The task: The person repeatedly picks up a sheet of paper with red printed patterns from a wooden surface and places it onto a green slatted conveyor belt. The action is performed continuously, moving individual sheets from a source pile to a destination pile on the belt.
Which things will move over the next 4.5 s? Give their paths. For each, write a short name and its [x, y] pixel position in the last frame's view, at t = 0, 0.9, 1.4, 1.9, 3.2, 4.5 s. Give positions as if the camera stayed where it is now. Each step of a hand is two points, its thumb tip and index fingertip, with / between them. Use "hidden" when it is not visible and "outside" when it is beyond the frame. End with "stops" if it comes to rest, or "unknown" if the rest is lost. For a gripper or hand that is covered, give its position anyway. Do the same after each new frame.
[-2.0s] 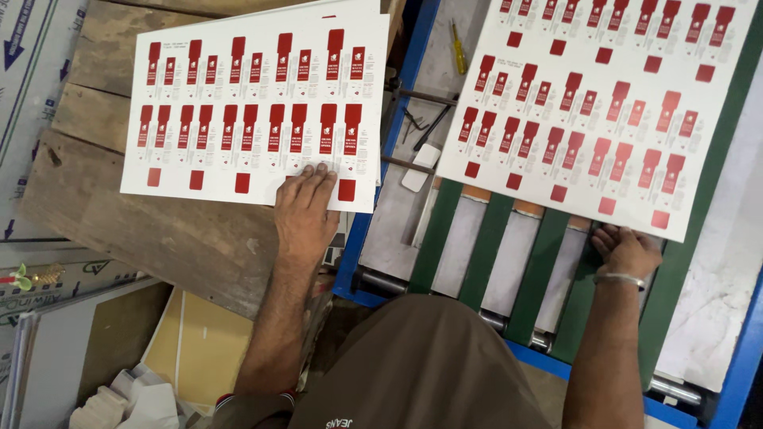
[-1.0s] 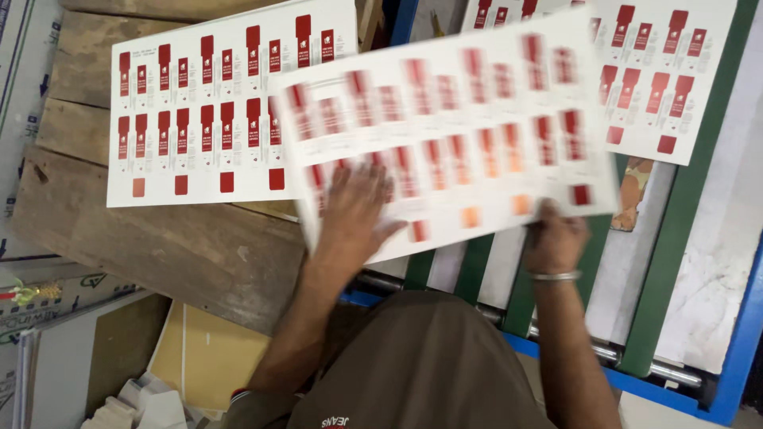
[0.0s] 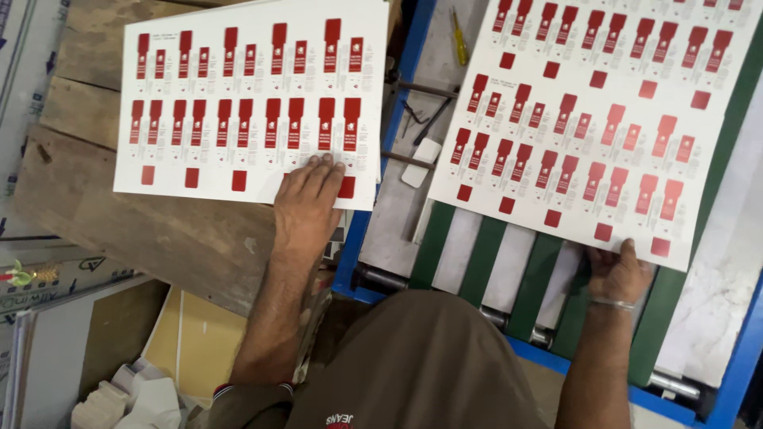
white sheet with red print: [575, 164] [612, 54] [612, 54] [612, 54] [612, 54] hidden
white sheet with red print: [248, 105] [258, 126] [528, 147] [576, 198] [636, 12] [636, 12]
white sheet with red print: hidden [244, 111] [244, 111] [244, 111] [307, 122] [567, 194]
left hand: [337, 197]/[340, 166] [362, 203]/[366, 168] [370, 216]/[349, 172] [330, 199]/[335, 168] [374, 206]/[379, 174] [336, 194]/[339, 167]
right hand: [631, 241]/[635, 227] [494, 231]/[484, 208] [621, 221]/[639, 204] [639, 278]/[657, 261] [506, 237]/[495, 215] [627, 275]/[639, 263]

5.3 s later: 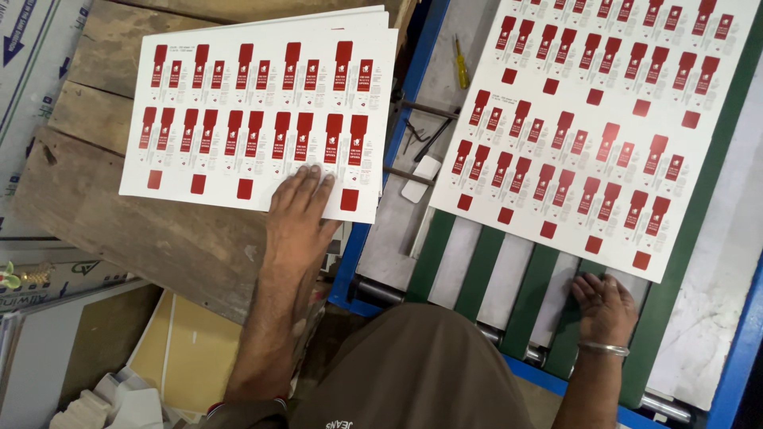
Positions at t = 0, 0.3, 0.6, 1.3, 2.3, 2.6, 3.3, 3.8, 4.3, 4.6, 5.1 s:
white sheet with red print: [256, 119] [256, 115] [343, 142] [582, 202] [560, 191] [584, 86] stops
white sheet with red print: hidden hidden [259, 116] [259, 116] [259, 116] [250, 120] [436, 169] [574, 214] [551, 213] [549, 203] [541, 69]
left hand: [342, 215]/[329, 178] [307, 199]/[313, 169] [414, 238]/[422, 206] [349, 205]/[346, 172] [349, 216]/[344, 184] [307, 202]/[311, 174] [405, 234]/[390, 195] [342, 199]/[344, 176] [342, 202]/[344, 179] [345, 205]/[345, 180] [330, 210]/[326, 177]
right hand: [613, 280]/[607, 276] [578, 263]/[573, 256] [480, 259]/[473, 229] [641, 282]/[662, 267] [635, 283]/[623, 277] [580, 274]/[574, 270] [557, 234]/[568, 209] [640, 301]/[651, 287] [629, 302]/[637, 290] [635, 284]/[636, 272] [611, 285]/[604, 282]

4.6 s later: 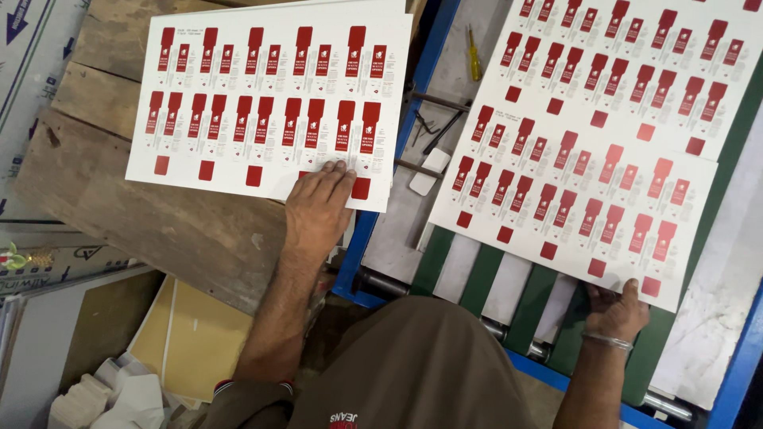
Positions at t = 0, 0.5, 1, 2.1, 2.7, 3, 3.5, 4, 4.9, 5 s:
white sheet with red print: [572, 200] [585, 59] [585, 59] [585, 59] [585, 59] [585, 59] [585, 59] [585, 59] hidden hidden
white sheet with red print: [268, 105] [268, 105] [351, 144] [572, 207] [574, 195] [580, 178] [664, 37] stops
white sheet with red print: hidden hidden [266, 101] [266, 101] [266, 101] [266, 101] [268, 103] [412, 137] [574, 201] [575, 195]
left hand: [350, 196]/[352, 171] [335, 201]/[332, 167] [439, 245]/[440, 207] [462, 354]/[471, 281] [345, 193]/[342, 168] [343, 191]/[345, 173] [318, 197]/[319, 163] [458, 254]/[455, 211] [348, 182]/[340, 157] [346, 183]/[340, 156]
right hand: [637, 283]/[637, 271] [612, 283]/[605, 280] [467, 247]/[461, 220] [628, 292]/[654, 271] [638, 274]/[649, 259] [647, 259]/[635, 250] [589, 257]/[582, 253] [496, 226]/[493, 206] [611, 271]/[625, 257] [615, 266]/[625, 253]

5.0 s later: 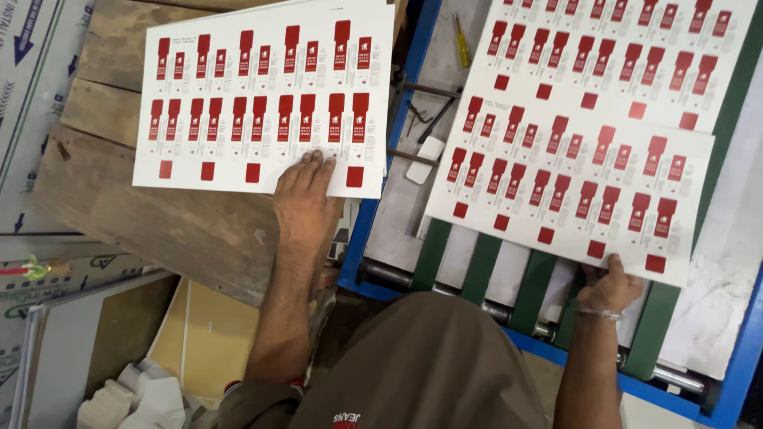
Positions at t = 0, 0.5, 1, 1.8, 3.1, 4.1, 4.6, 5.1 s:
white sheet with red print: [570, 185] [574, 168] [597, 151] [599, 110] outside stops
white sheet with red print: [262, 101] [257, 115] [276, 130] [253, 138] [589, 136] [567, 99] outside outside
white sheet with red print: hidden hidden hidden hidden [252, 105] [252, 105] [243, 121] [387, 111]
left hand: [338, 186]/[330, 160] [323, 206]/[321, 168] [327, 211]/[326, 177] [322, 218]/[316, 180] [334, 197]/[333, 165] [332, 204]/[334, 171] [309, 208]/[306, 172] [439, 225]/[432, 183]
right hand: [615, 255]/[625, 241] [622, 244]/[611, 238] [622, 219]/[614, 214] [641, 178]/[626, 179] [636, 229]/[645, 215] [638, 201]/[631, 196] [620, 194]/[619, 192] [488, 198]/[485, 182]

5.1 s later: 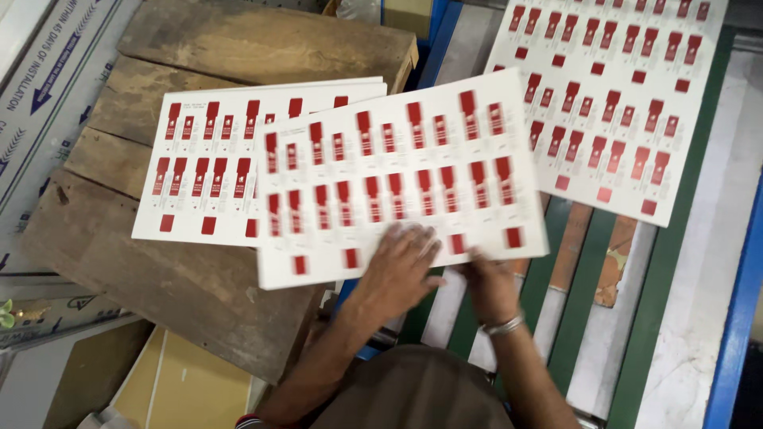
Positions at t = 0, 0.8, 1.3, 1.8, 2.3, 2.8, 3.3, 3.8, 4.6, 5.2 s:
white sheet with red print: [399, 179] [550, 198] [565, 97] [565, 97] [565, 97] [565, 97] [565, 97] [565, 97] [565, 97] hidden
white sheet with red print: [200, 161] [200, 161] [200, 161] [325, 180] [523, 198] [546, 239] [547, 221] [569, 112] stops
white sheet with red print: hidden hidden hidden [267, 167] [267, 167] [267, 167] [267, 167] [271, 156] [570, 223] [543, 249]
left hand: [436, 279]/[430, 239] [334, 248]/[343, 220] [335, 253]/[339, 222] [414, 264]/[413, 234] [358, 257]/[345, 218] [338, 245]/[342, 221] [340, 253]/[342, 221] [319, 239]/[326, 205] [342, 242]/[340, 211] [334, 245]/[339, 219]
right hand: [480, 254]/[476, 238] [599, 284]/[606, 271] [592, 272]/[581, 267] [462, 269]/[452, 248] [604, 274]/[618, 258] [615, 317]/[627, 302] [619, 300]/[607, 294] [533, 280]/[528, 269] [612, 295]/[631, 279] [593, 317]/[606, 306]

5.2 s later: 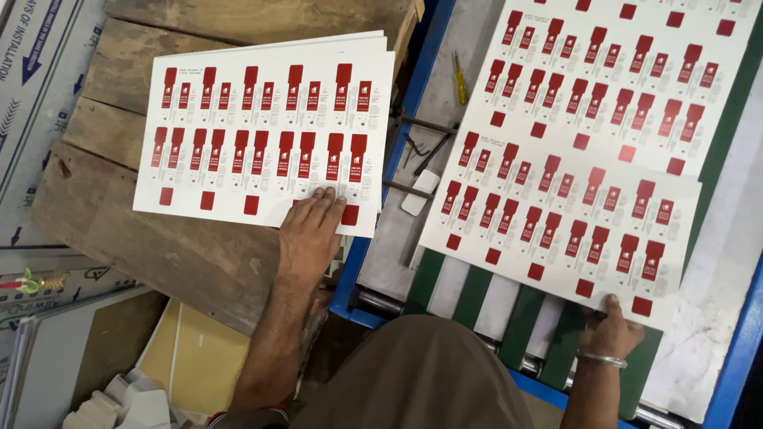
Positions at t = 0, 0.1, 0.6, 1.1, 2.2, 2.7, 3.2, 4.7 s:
white sheet with red print: [560, 224] [560, 220] [567, 191] [575, 168] [628, 46] stops
white sheet with red print: [262, 141] [262, 141] [262, 141] [262, 141] [552, 159] [567, 214] [570, 198] [611, 104]
white sheet with red print: hidden hidden hidden hidden [266, 136] [266, 136] [266, 136] [572, 220]
left hand: [336, 226]/[341, 199] [336, 227]/[341, 198] [340, 232]/[340, 199] [344, 235]/[342, 201] [369, 233]/[352, 193] [341, 222]/[346, 197] [345, 230]/[347, 198] [338, 221]/[341, 196]
right hand: [611, 296]/[625, 285] [613, 289]/[626, 277] [621, 286]/[614, 286] [540, 219]/[569, 196] [603, 239]/[614, 225] [612, 288]/[623, 277] [620, 271]/[614, 266] [636, 301]/[656, 284]

